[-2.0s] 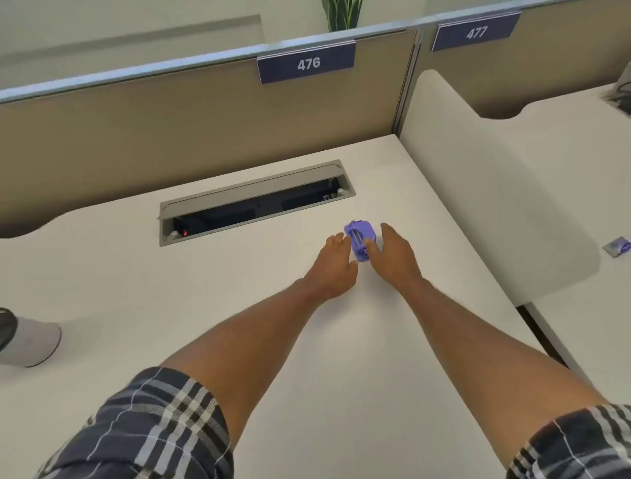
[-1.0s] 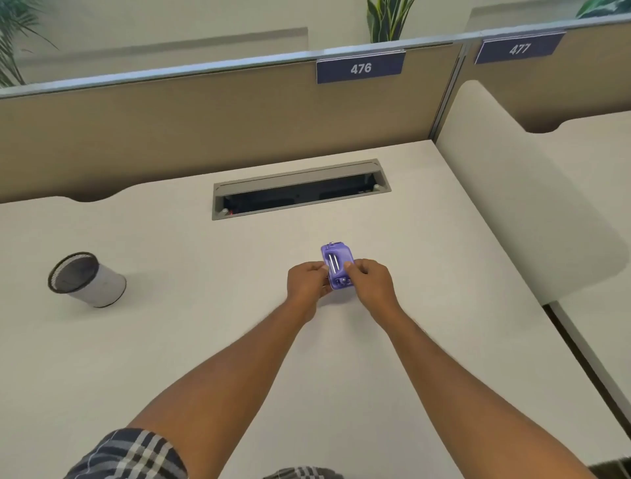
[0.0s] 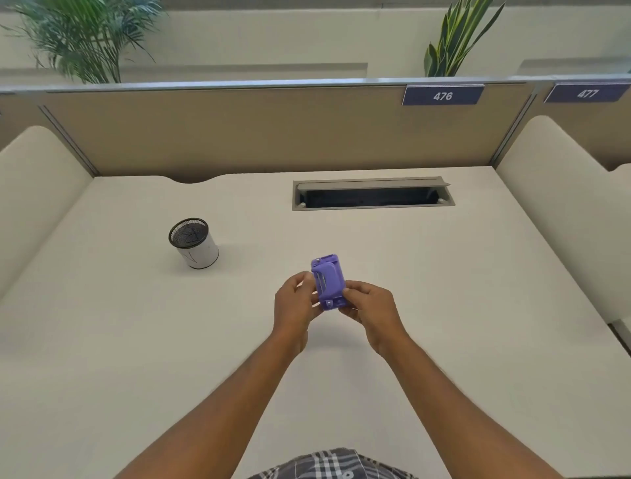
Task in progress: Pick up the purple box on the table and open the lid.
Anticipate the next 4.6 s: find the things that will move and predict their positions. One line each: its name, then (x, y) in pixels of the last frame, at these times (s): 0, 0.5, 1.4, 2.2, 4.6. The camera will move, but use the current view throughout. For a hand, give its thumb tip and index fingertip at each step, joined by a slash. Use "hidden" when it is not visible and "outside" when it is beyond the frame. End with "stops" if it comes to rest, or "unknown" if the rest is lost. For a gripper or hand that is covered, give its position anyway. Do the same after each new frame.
purple box (small hole punch): (329, 281) (300, 277) (290, 280) (280, 273) (283, 281)
translucent plastic lid: hidden (304, 268) (289, 276) (278, 269) (282, 278)
left hand: (310, 278)/(317, 276) (285, 260)/(305, 260) (284, 262)/(306, 267) (272, 259)/(289, 266) (276, 261)/(284, 259)
right hand: (345, 293)/(334, 287) (312, 288)/(306, 280) (300, 304)/(301, 295) (289, 291)/(292, 289) (265, 248)/(252, 251)

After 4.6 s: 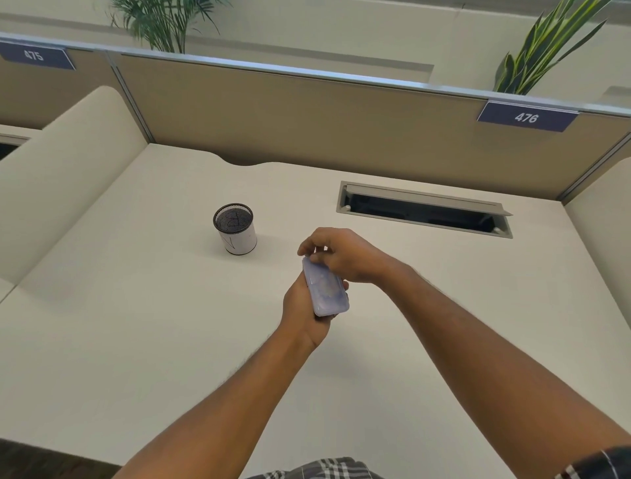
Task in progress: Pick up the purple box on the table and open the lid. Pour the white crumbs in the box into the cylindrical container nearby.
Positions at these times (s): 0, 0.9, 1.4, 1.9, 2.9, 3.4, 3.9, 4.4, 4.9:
purple box (small hole punch): (324, 289) (323, 284) (318, 279) (314, 283) (325, 278) (316, 279) (304, 281) (283, 277) (258, 247)
translucent plastic lid: (325, 287) (323, 282) (318, 274) (323, 265) (363, 256) (365, 308) (364, 323) (374, 322) (374, 322)
left hand: (321, 268)/(329, 268) (313, 265)/(328, 262) (313, 265)/(332, 272) (315, 265)/(326, 272) (310, 260)/(328, 259) (299, 262)/(319, 257) (301, 280)/(306, 266) (284, 273)/(284, 269) (248, 244)/(254, 234)
right hand: (313, 253)/(299, 254) (331, 251)/(331, 251) (325, 312)/(322, 295) (344, 295)/(343, 280) (395, 277)/(385, 270) (384, 326)/(379, 323) (388, 337)/(382, 339) (309, 291)/(300, 286) (283, 256)/(274, 252)

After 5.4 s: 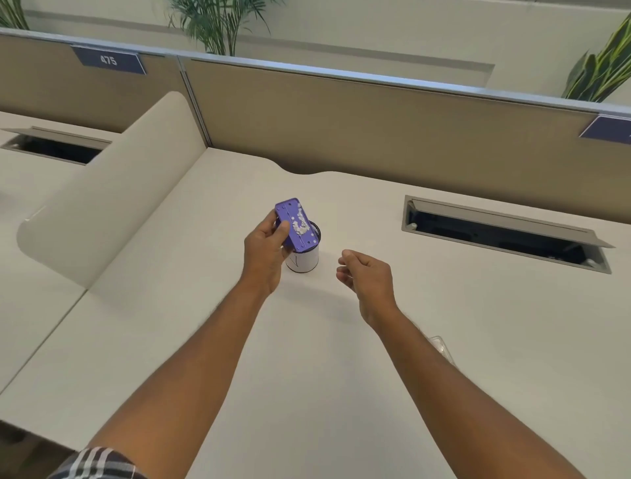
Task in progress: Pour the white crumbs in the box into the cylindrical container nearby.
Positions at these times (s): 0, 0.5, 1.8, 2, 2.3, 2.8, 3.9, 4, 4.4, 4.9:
purple box (small hole punch): (297, 225) (293, 217) (289, 221) (290, 220) (289, 218) stops
left hand: (287, 226)/(286, 211) (285, 218)/(284, 203) (281, 221)/(277, 206) (281, 220)/(277, 204) stops
right hand: (345, 253)/(341, 255) (339, 235)/(333, 238) (311, 228)/(301, 207) (303, 225)/(299, 207) (312, 228)/(304, 210) (315, 237)/(304, 227) (322, 241)/(307, 225) (319, 241)/(303, 226) (317, 247)/(301, 230) (321, 246)/(304, 229)

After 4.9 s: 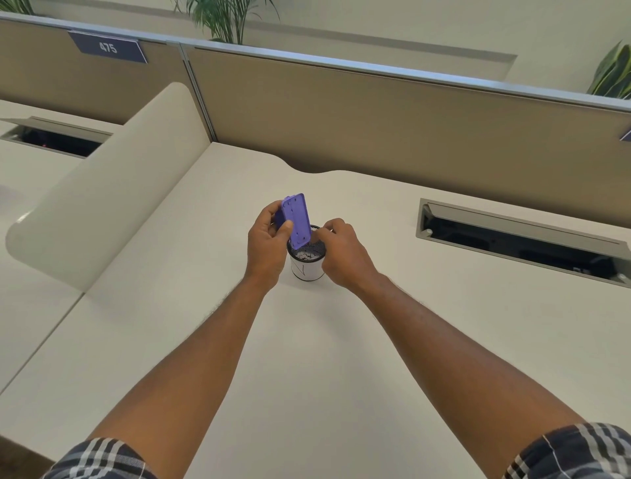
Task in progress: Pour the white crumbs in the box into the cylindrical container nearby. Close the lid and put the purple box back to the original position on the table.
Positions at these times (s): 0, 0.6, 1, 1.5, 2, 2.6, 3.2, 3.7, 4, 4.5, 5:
purple box (small hole punch): (296, 220) (295, 221) (301, 241) (358, 311) (406, 364) (464, 388) (469, 375) (480, 378) (487, 384) (506, 410) (499, 397)
translucent plastic lid: hidden hidden (452, 399) (454, 382) (456, 400) (485, 389) (500, 373) (492, 372) (490, 376) (509, 411) (502, 397)
left hand: (287, 225)/(282, 205) (290, 225)/(284, 205) (290, 243)/(285, 226) (345, 311)/(352, 295) (396, 361)/(396, 338) (466, 388)/(467, 363) (465, 375)/(467, 348) (465, 372)/(472, 350) (467, 363)/(477, 354) (483, 367)/(503, 372) (473, 356)/(494, 361)
right hand: (331, 256)/(313, 237) (377, 259)/(359, 241) (442, 339)/(437, 323) (454, 391)/(469, 388) (471, 418)/(461, 399) (491, 419)/(484, 375) (504, 410)/(513, 367) (500, 409)/(497, 371) (492, 417)/(485, 378) (521, 368)/(505, 368) (524, 385)/(509, 378)

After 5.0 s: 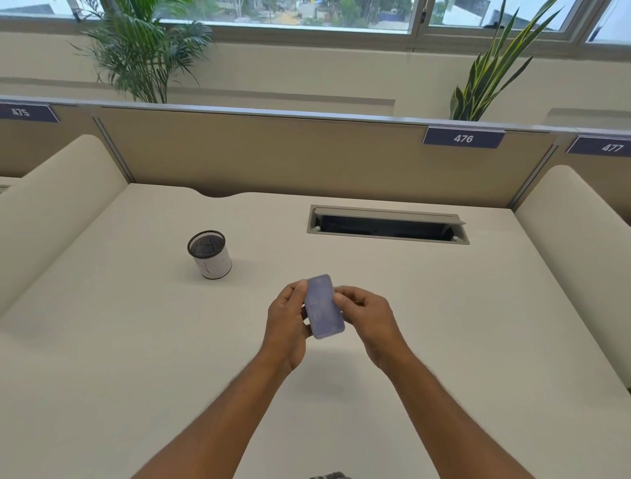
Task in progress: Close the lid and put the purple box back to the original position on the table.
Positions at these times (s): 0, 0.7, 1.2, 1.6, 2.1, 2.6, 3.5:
purple box (small hole punch): (323, 307) (330, 290) (330, 291) (332, 294) (327, 290) (353, 280) (437, 274)
translucent plastic lid: (324, 306) (331, 289) (330, 290) (332, 293) (327, 289) (355, 275) hidden
left hand: (303, 283)/(316, 283) (322, 296)/(319, 287) (322, 306)/(326, 303) (323, 295)/(326, 291) (319, 290)/(322, 292) (351, 280)/(359, 286) (425, 278)/(435, 274)
right hand: (337, 295)/(329, 293) (348, 309)/(342, 311) (350, 307)/(344, 308) (349, 302)/(343, 305) (343, 310)/(345, 290) (365, 303)/(367, 286) (458, 278)/(451, 274)

